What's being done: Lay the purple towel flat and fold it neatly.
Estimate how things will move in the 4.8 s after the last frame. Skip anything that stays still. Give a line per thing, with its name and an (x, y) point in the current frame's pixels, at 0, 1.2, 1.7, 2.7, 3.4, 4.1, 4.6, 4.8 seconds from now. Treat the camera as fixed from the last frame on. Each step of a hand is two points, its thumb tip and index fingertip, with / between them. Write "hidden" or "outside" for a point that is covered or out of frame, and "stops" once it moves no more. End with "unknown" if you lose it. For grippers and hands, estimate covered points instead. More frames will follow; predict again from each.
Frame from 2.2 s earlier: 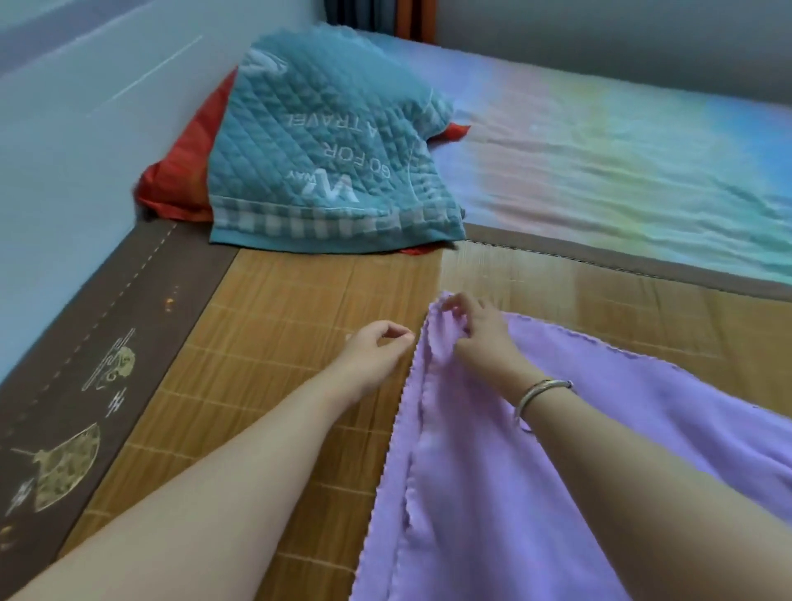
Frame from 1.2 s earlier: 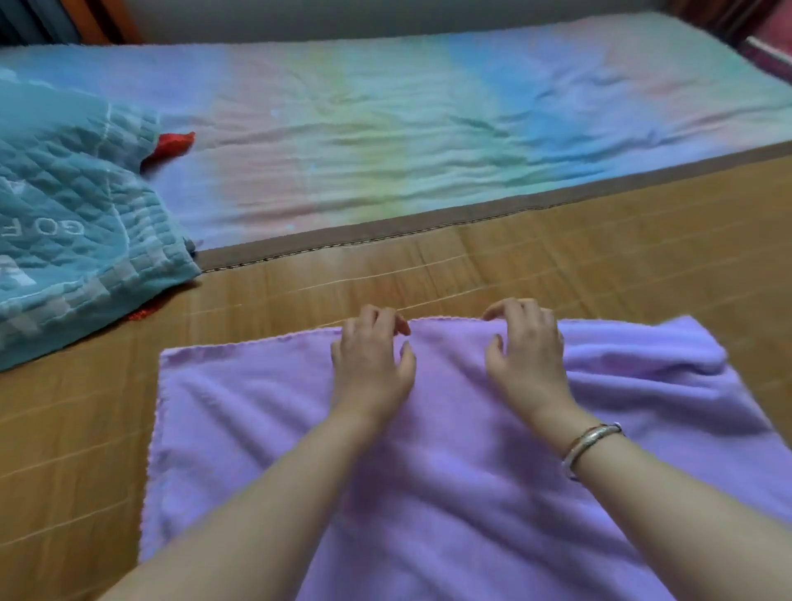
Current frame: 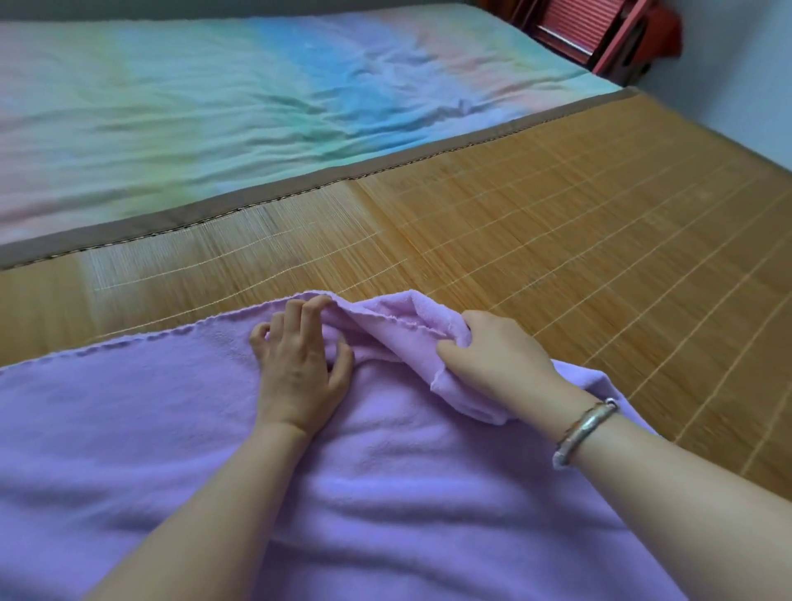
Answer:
purple towel: (334, 496) (316, 445) (314, 446) (349, 554) (445, 590) (563, 576) outside outside
left hand: (341, 341)/(329, 303) (330, 293)/(325, 268) (408, 311)/(396, 271) (596, 585)/(525, 472) outside/(523, 478) (701, 469)/(657, 426) (675, 530)/(687, 557) outside/(481, 587)
right hand: (448, 339)/(456, 342) (447, 267)/(425, 256) (496, 270)/(490, 236) (720, 564)/(706, 496) (710, 553)/(701, 489) outside outside outside

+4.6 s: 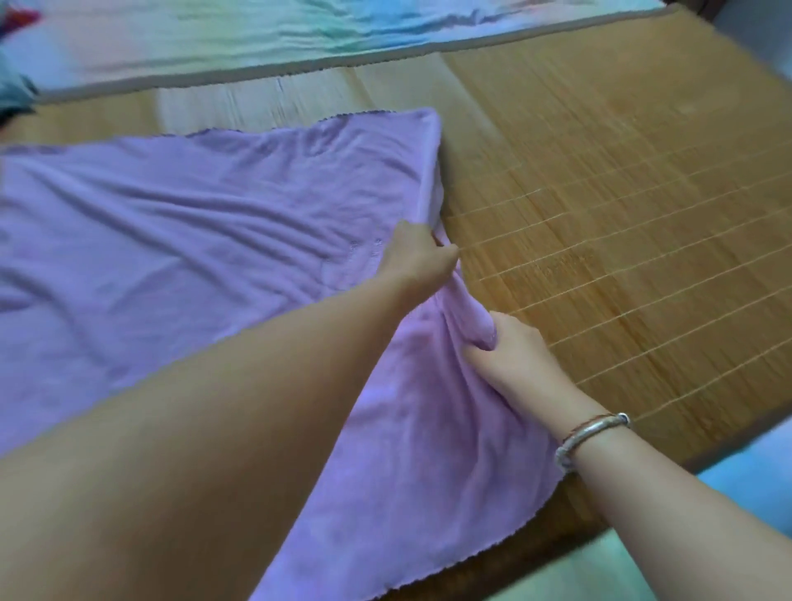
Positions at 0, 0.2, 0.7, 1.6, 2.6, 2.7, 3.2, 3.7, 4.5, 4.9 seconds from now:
purple towel: (241, 291) (232, 403) (40, 423) (69, 417) outside outside outside outside (220, 439) (288, 383)
left hand: (446, 252)/(447, 265) (298, 244)/(306, 225) outside outside outside outside outside outside (284, 307)/(231, 274) (451, 355)/(431, 302)
right hand: (469, 342)/(474, 346) (312, 349)/(326, 344) outside (278, 563)/(293, 565) outside outside (78, 549)/(32, 491) (110, 264)/(115, 270) (427, 306)/(424, 296) (500, 438)/(542, 402)

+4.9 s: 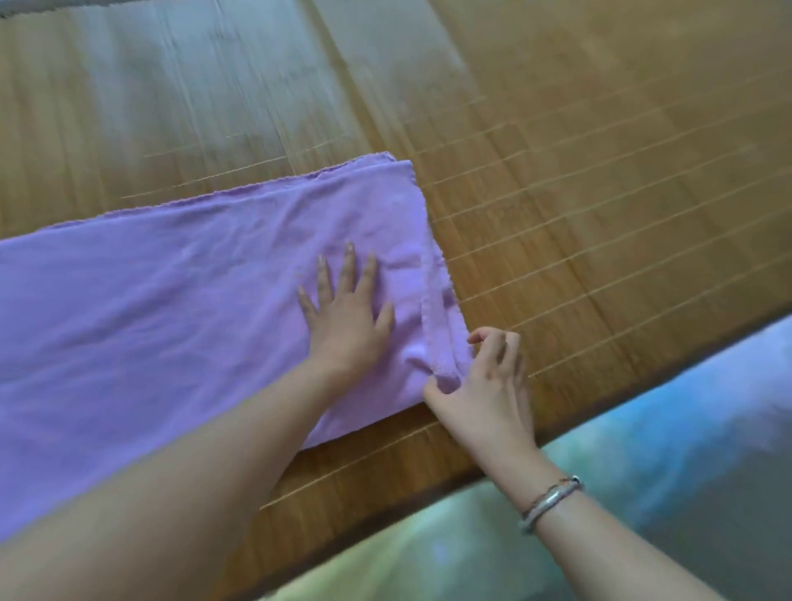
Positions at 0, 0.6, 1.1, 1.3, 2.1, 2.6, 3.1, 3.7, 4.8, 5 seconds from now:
purple towel: (217, 328) (245, 328) (189, 359) (139, 362) (93, 513) (156, 418) (132, 437) (151, 434) (148, 443) (104, 487)
left hand: (390, 300)/(370, 246) (438, 333)/(388, 262) (317, 363)/(332, 324) (187, 492)/(168, 404) outside outside (246, 395)/(174, 346) (341, 403)/(309, 345) outside/(10, 404) outside
right hand: (430, 377)/(473, 343) (526, 382)/(511, 383) (441, 424)/(425, 384) (318, 463)/(260, 406) (248, 510)/(253, 507) (306, 375)/(311, 335) (445, 355)/(448, 347) (439, 389)/(456, 400) outside (29, 428)/(43, 402)

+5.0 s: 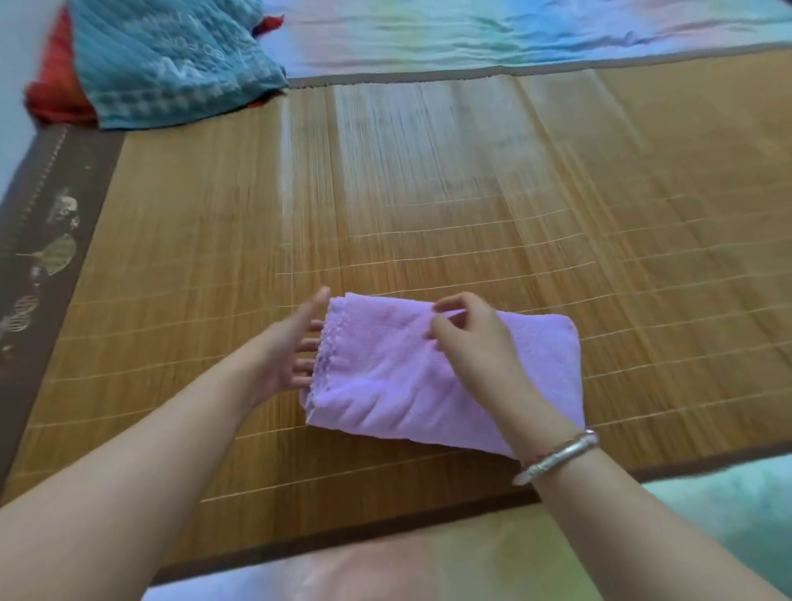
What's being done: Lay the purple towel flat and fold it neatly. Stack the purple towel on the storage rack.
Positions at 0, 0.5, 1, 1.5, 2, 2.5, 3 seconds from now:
purple towel: (439, 375) (448, 382) outside hidden hidden hidden hidden
left hand: (333, 288)/(343, 332) (371, 346)/(359, 356) unknown
right hand: (434, 318)/(430, 307) (524, 370)/(539, 397) outside/(157, 438) unknown

